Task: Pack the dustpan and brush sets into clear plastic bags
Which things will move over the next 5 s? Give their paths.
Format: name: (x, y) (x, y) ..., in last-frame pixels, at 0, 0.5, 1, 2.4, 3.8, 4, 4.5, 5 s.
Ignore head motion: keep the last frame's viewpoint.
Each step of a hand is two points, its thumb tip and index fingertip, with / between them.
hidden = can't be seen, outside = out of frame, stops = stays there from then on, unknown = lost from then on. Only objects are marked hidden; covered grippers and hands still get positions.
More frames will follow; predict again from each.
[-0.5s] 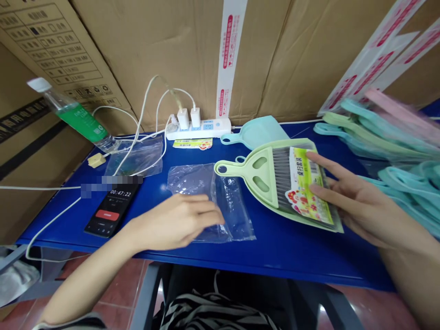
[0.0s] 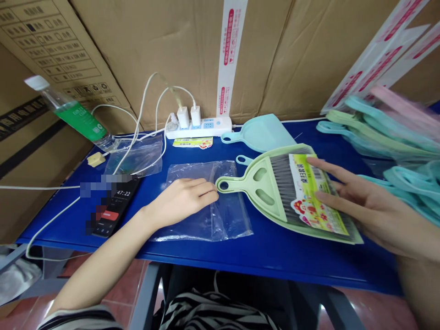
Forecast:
green dustpan and brush set with label: hidden hidden (251, 204) (228, 207) (211, 205) (206, 206) (212, 204) (211, 207)
clear plastic bag: (205, 202) (210, 208) (210, 212) (209, 211) (219, 208) (221, 210) (227, 209) (226, 211)
left hand: (210, 195)/(210, 200) (221, 198)/(226, 204) (212, 205)/(207, 192) (189, 176)/(190, 179) (164, 187)/(163, 192) (158, 191)/(158, 194) (182, 212)/(179, 194) (179, 204)/(180, 198)

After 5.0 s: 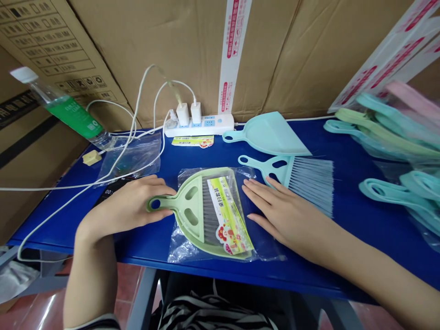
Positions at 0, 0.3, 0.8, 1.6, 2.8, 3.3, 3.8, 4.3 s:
green dustpan and brush set with label: (208, 210) (203, 210) (200, 205) (200, 204) (201, 211) (206, 210) (216, 203) (219, 201)
clear plastic bag: (223, 215) (212, 220) (208, 218) (206, 216) (211, 229) (217, 228) (225, 220) (225, 218)
left hand: (174, 207)/(176, 200) (170, 188)/(179, 184) (162, 181)/(181, 169) (158, 183)/(182, 171) (174, 178)/(177, 173) (186, 182)/(188, 183) (197, 174)/(198, 172) (200, 176)/(203, 173)
right hand: (247, 210)/(236, 190) (250, 211)/(237, 200) (245, 211)/(232, 194) (229, 241)/(215, 214) (254, 218)/(248, 212) (251, 213)/(246, 212) (260, 216)/(264, 217) (257, 229)/(265, 225)

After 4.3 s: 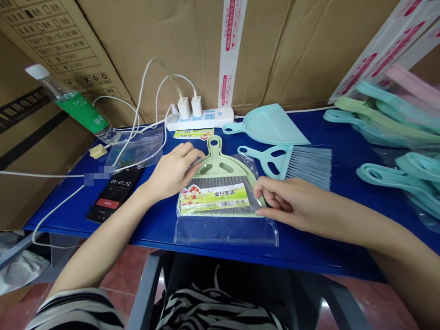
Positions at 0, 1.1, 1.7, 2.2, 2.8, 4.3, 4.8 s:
green dustpan and brush set with label: (218, 186) (220, 183) (219, 183) (219, 184) (219, 183) (232, 181) (231, 180)
clear plastic bag: (223, 202) (225, 200) (224, 200) (224, 200) (225, 201) (237, 197) (236, 197)
left hand: (200, 164)/(203, 162) (221, 208)/(222, 209) (217, 203)/(220, 205) (215, 203)/(220, 208) (217, 206)/(218, 207) (202, 211)/(212, 214) (204, 211)/(227, 206)
right hand: (253, 210)/(261, 206) (257, 204)/(265, 216) (255, 205)/(262, 217) (257, 206)/(262, 219) (254, 208)/(262, 221) (271, 174)/(263, 171) (273, 178)/(263, 180)

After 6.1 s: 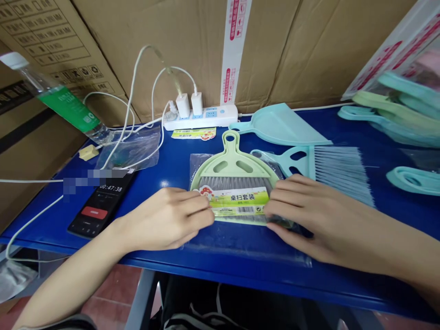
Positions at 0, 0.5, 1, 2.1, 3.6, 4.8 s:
left hand: (208, 219)/(205, 223) (218, 223)/(223, 211) (216, 220)/(221, 210) (209, 219)/(223, 216) (199, 217)/(197, 231) (188, 229)/(201, 230)
right hand: (267, 216)/(270, 227) (267, 207)/(269, 220) (266, 209)/(267, 224) (267, 207)/(270, 225) (264, 218)/(277, 226) unknown

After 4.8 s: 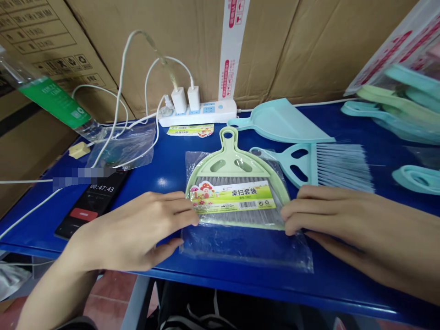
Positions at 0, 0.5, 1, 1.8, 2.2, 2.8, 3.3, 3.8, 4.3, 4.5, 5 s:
clear plastic bag: (241, 208) (240, 201) (237, 192) stops
left hand: (183, 232)/(197, 233) (193, 219)/(182, 232) (200, 223)/(196, 226) (200, 207)/(196, 217) (199, 204)/(194, 214) (198, 202)/(198, 207) (194, 198)/(198, 193) (190, 191)/(194, 195) (193, 197)/(227, 202) stops

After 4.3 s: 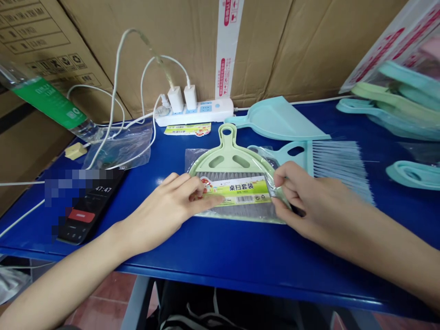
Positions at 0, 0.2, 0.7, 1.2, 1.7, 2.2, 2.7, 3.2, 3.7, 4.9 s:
left hand: (191, 196)/(224, 200) (192, 195)/(224, 200) (193, 196)/(226, 200) (194, 197)/(221, 200) (197, 195)/(219, 203) (196, 194)/(217, 201) (196, 193)/(212, 201) (195, 194)/(211, 201) (189, 190)/(208, 199) (173, 184)/(189, 195)
right hand: (277, 195)/(279, 191) (278, 193)/(280, 191) (279, 177)/(279, 181) (241, 212)/(224, 202) (246, 209)/(229, 205) (249, 207)/(240, 211) (255, 202)/(256, 213) (259, 201)/(259, 217) (259, 201)/(268, 216) (269, 194)/(297, 218)

